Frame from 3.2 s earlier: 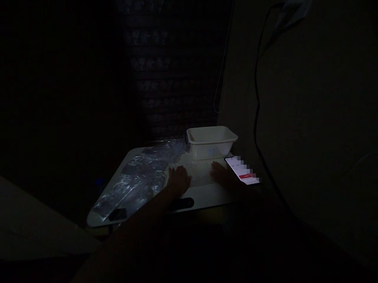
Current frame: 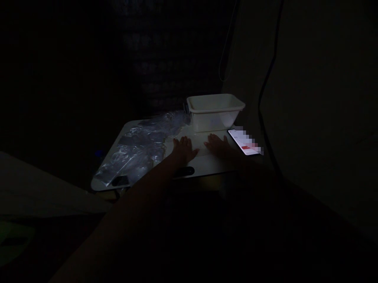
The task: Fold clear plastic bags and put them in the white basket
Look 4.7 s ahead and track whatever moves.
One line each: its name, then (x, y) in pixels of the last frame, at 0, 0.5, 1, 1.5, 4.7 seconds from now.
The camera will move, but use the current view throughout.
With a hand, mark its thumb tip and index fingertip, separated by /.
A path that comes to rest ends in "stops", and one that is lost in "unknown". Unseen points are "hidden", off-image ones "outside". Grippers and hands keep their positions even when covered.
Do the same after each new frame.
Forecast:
right hand: (207, 145)/(206, 139) (196, 144)/(197, 138) (207, 145)/(206, 138) (199, 144)/(199, 138) (210, 141)/(208, 141)

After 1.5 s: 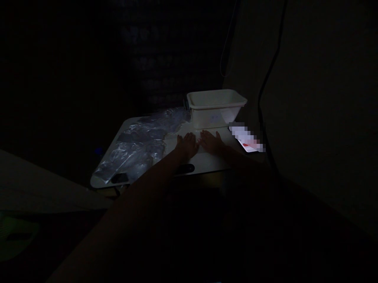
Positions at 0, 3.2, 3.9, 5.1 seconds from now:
clear plastic bag: (199, 144) (197, 141) (195, 137) (198, 142)
left hand: (199, 143)/(195, 136) (187, 139)/(189, 136) (185, 139)/(190, 134) (186, 136)/(189, 135)
right hand: (199, 142)/(200, 135) (210, 138)/(209, 138) (211, 138)/(208, 134) (213, 137)/(211, 134)

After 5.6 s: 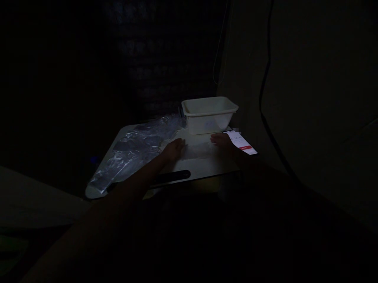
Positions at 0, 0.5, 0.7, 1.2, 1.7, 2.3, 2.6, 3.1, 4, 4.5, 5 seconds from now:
clear plastic bag: (197, 149) (191, 151) (190, 152) (198, 150) (192, 152) (194, 151) (196, 151) (197, 151) (196, 150) (190, 143) (191, 137)
left hand: (183, 146)/(185, 142) (189, 155)/(187, 147) (190, 156)/(187, 147) unknown
right hand: (214, 139)/(209, 137) (191, 153)/(187, 146) (191, 156)/(189, 147) (208, 151)/(205, 147) (188, 153)/(187, 145) (199, 150)/(197, 145) (205, 150)/(202, 143) (205, 145)/(204, 142) (197, 144)/(197, 144) (198, 134)/(196, 136) unknown

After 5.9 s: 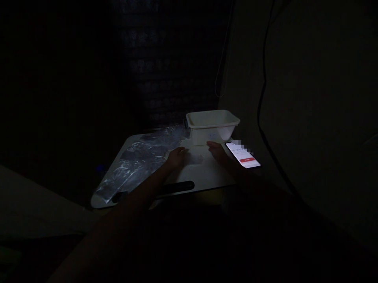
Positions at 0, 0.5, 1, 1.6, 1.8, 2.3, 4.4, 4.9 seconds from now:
clear plastic bag: (193, 158) (192, 165) (192, 165) (196, 162) (196, 162) (196, 162) (221, 110) (218, 115)
left hand: (185, 152)/(188, 150) (195, 169)/(192, 158) (195, 170)/(192, 158) (198, 172)/(194, 159) (199, 173)/(194, 160) (198, 172)/(194, 159) (189, 123)/(186, 129) (195, 132)/(193, 133)
right hand: (208, 149)/(204, 143) (190, 162)/(190, 155) (192, 164)/(191, 157) (199, 155)/(199, 154) (199, 156)/(200, 155) (199, 155)/(200, 155) (226, 109)/(228, 113) (223, 115)/(224, 118)

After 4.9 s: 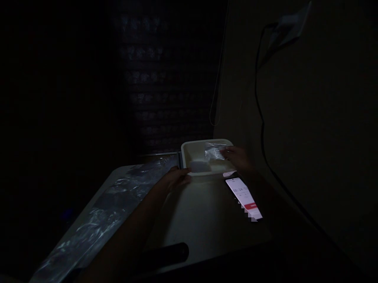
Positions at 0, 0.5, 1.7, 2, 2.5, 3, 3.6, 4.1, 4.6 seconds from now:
clear plastic bag: (216, 152) (201, 168) hidden hidden hidden hidden hidden hidden hidden
clear plastic bag: hidden hidden hidden hidden (158, 204) (167, 199) (168, 200) (179, 191) (197, 189)
left hand: (192, 170)/(189, 170) (194, 178)/(191, 172) (185, 162)/(185, 168) (163, 175)/(163, 172) (168, 198)/(166, 198) (171, 190)/(171, 188) (174, 195)/(173, 190) (171, 199)/(167, 196) (173, 196)/(172, 194)
right hand: (221, 152)/(222, 155) (206, 167)/(211, 170) (215, 160)/(214, 163) (212, 157)/(209, 154) (189, 189)/(188, 189) (180, 191)/(176, 188) (178, 186)/(176, 186) (195, 181)/(193, 181) (224, 176)/(221, 177)

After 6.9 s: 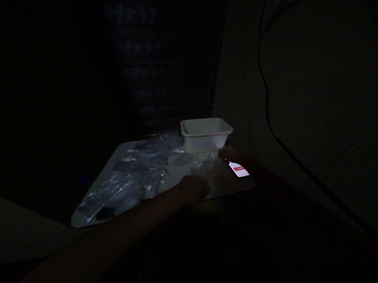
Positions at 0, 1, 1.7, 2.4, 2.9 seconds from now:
clear plastic bag: (205, 168) (200, 169) (198, 169) (201, 171) (198, 172)
left hand: (208, 190)/(202, 189) (160, 135)/(161, 136) unknown
right hand: (217, 155)/(219, 161) (213, 171)/(214, 174) (208, 165)/(204, 162) (209, 166)/(207, 164) (208, 165)/(207, 164)

